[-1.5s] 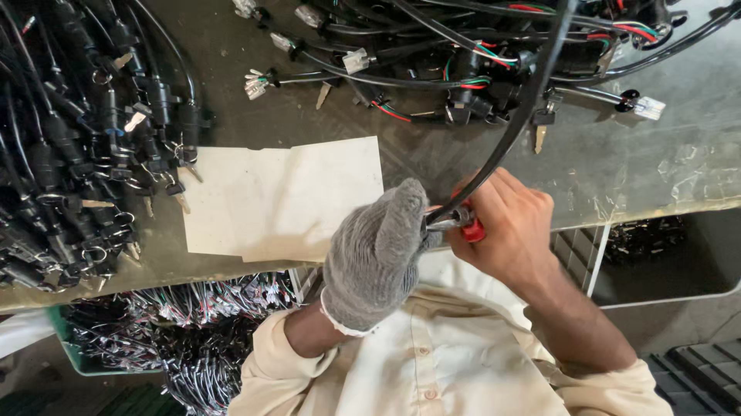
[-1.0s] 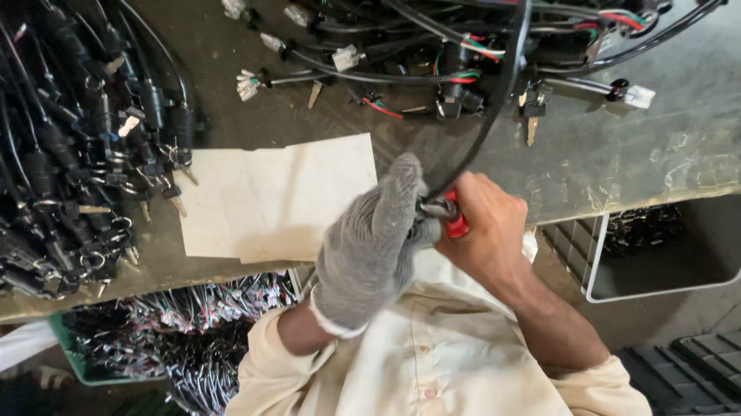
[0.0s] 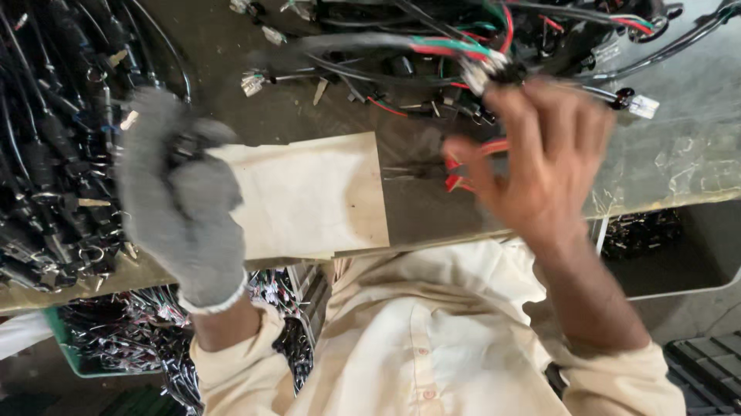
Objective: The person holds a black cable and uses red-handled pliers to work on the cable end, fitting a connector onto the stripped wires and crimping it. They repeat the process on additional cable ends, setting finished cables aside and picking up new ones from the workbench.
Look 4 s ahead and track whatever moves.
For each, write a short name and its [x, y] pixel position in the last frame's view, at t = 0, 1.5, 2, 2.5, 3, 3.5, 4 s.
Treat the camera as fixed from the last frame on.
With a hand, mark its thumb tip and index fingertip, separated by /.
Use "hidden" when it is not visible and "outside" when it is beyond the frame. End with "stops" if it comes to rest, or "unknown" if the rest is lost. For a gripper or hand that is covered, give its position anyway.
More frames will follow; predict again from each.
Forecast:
red-handled pliers: [454, 170] [471, 169] stops
black cable with key switch: hidden [400, 233] [352, 202] [569, 290] [363, 135] [325, 213] [332, 144]
left hand: [208, 168]/[164, 113] [430, 214]/[448, 189] [367, 252]/[394, 222] [514, 313]/[518, 304] [400, 194]/[404, 171] [438, 227]/[409, 176] [449, 218]/[437, 170]
right hand: [439, 139]/[485, 91] [437, 275]/[420, 268] [404, 242]/[406, 200] outside [436, 207]/[411, 167] [459, 208]/[448, 178] [453, 200]/[440, 186]

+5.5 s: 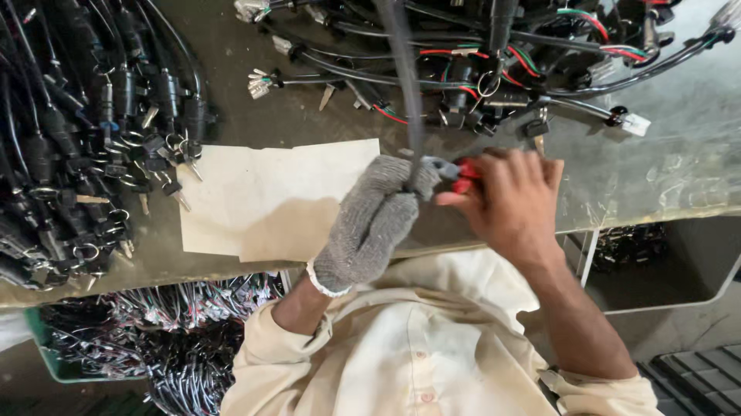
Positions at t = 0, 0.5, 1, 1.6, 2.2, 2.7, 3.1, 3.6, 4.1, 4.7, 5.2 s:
red-handled pliers: [463, 176] [468, 208] [465, 210] [469, 218] [473, 221] [456, 195] [488, 169] stops
black cable with key switch: [408, 87] [526, 152] [501, 126] [502, 128] [544, 192] [459, 131] [136, 60] hidden hidden hidden hidden
black cable with key switch: hidden hidden hidden hidden hidden hidden hidden [385, 151] [387, 277] [330, 206] [556, 313]
left hand: [404, 204]/[414, 184] [419, 228]/[432, 175] [430, 245]/[415, 173] [414, 231]/[425, 189] [439, 275]/[457, 208] [380, 208]/[361, 160] [258, 147]/[193, 127] [431, 232]/[441, 208] [401, 202]/[408, 173] [370, 236]/[382, 214] [513, 331]/[511, 323]
right hand: [446, 200]/[480, 165] [457, 213]/[460, 192] [446, 214]/[455, 182] [458, 225]/[474, 204] [423, 216]/[456, 201] [440, 203]/[459, 170] [481, 33]/outside [483, 300]/[464, 180] [386, 324]/[378, 319] [423, 247]/[441, 232] outside

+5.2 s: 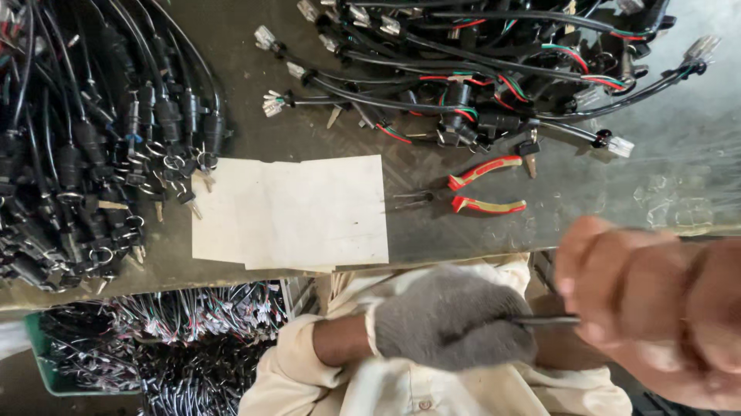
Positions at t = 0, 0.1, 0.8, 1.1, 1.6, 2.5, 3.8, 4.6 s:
red-handled pliers: [463, 192] [463, 192] [463, 192] [463, 192] [463, 192] [463, 192] [475, 218] [453, 214]
black cable with key switch: [544, 320] [529, 296] [346, 214] [328, 235] [329, 168] [316, 212] [497, 159] [502, 172]
left hand: [504, 338]/[503, 332] [490, 309]/[490, 302] [425, 235]/[408, 195] [440, 244]/[425, 211] [433, 229]/[409, 172] [429, 279]/[444, 244] [416, 240]/[425, 200] [420, 261]/[414, 189]
right hand: [713, 380]/[720, 361] [653, 345]/[684, 342] [458, 223]/[454, 187] [462, 226]/[447, 193] [446, 232]/[448, 196] [435, 268]/[398, 246] [449, 224]/[449, 204] [416, 211]/[453, 201]

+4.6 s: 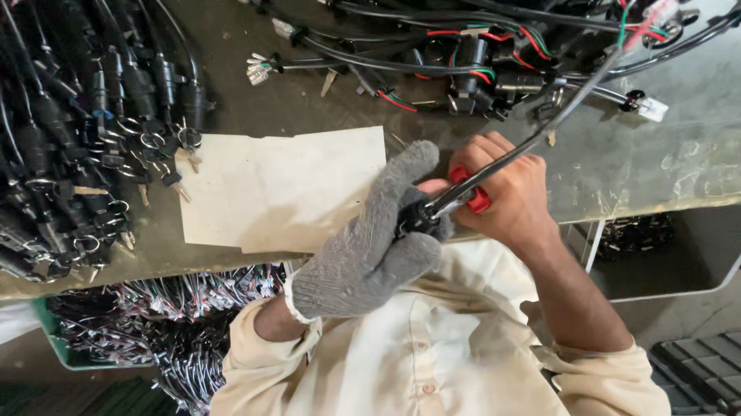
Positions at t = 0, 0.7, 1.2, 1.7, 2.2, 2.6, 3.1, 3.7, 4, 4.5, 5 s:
red-handled pliers: [465, 192] [472, 208] [465, 208] [459, 207] [469, 166] stops
black cable with key switch: [527, 144] [508, 112] [519, 117] [510, 179] [202, 44] stops
black cable with key switch: hidden hidden hidden hidden hidden [707, 22] [552, 172] [371, 184] [518, 254] [457, 206] [341, 196]
left hand: [429, 244]/[422, 165] [420, 218]/[426, 170] [442, 236]/[432, 166] [439, 242]/[442, 169] [229, 117]/[124, 78] [426, 180]/[414, 122] [437, 153]/[444, 127] [391, 202]/[405, 169] [499, 275]/[495, 247] [443, 217]/[447, 200] [437, 213]/[421, 176]
right hand: [422, 187]/[462, 175] [461, 215]/[473, 190] [442, 208]/[459, 187] [441, 202]/[452, 177] [492, 61]/[514, 29] outside [585, 164]/[502, 183] [418, 229]/[428, 203] [597, 282]/[482, 225] outside [456, 206]/[453, 162]

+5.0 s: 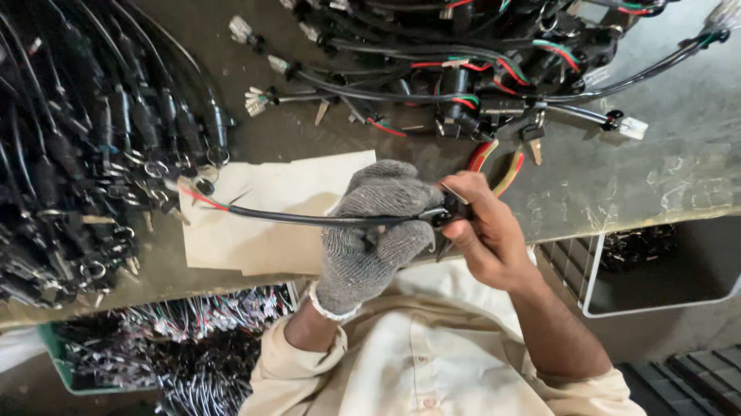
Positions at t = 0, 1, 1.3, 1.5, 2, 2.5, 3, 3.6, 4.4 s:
black cable with key switch: [336, 220] [331, 163] [324, 256] [373, 172] [349, 196] [457, 140] [433, 106] [519, 152] [496, 160]
left hand: [428, 234]/[410, 198] [448, 252]/[453, 202] [426, 294]/[442, 249] [433, 289]/[450, 266] [441, 287]/[461, 257] [476, 267]/[483, 250] [407, 214]/[422, 180] [443, 254]/[453, 202] [425, 215]/[433, 201]
right hand: [448, 226]/[444, 183] [446, 231]/[423, 222] [444, 285]/[393, 242] [450, 291]/[404, 235] [451, 269]/[418, 214] [469, 274]/[438, 231] [455, 284]/[470, 197] [486, 226]/[476, 207] [460, 200]/[474, 177]

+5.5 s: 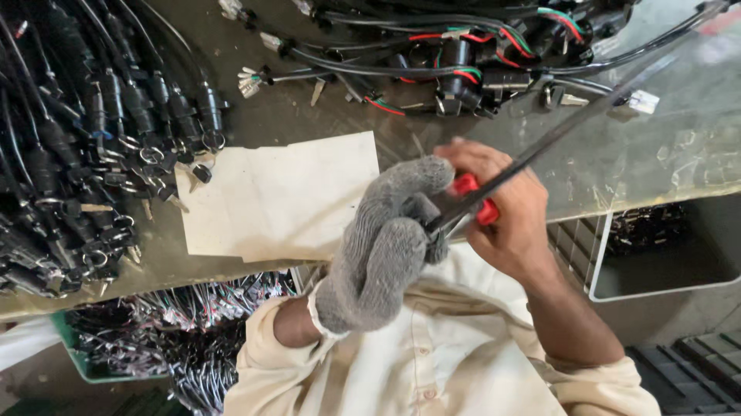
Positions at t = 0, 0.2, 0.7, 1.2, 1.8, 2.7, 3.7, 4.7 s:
red-handled pliers: [472, 201] [465, 207] [461, 205] [468, 211] [462, 209] [458, 155] stops
black cable with key switch: [538, 148] [537, 151] [491, 114] [498, 114] [524, 128] [94, 89] [142, 88] [142, 88]
bunch of black cables with key switches: [477, 44] [477, 44] [477, 44] [477, 44] [477, 44] [477, 44] [480, 28] hidden
left hand: [413, 229]/[430, 186] [416, 245]/[424, 212] [437, 241]/[419, 163] [418, 221]/[417, 173] [439, 258]/[437, 183] [210, 142]/[107, 118] [363, 175]/[335, 133] [368, 176]/[344, 134]
right hand: [471, 209]/[461, 173] [433, 204]/[452, 182] [441, 212]/[446, 182] [456, 217]/[471, 193] [435, 208]/[451, 189] [406, 163]/[452, 98] [406, 43]/outside unknown

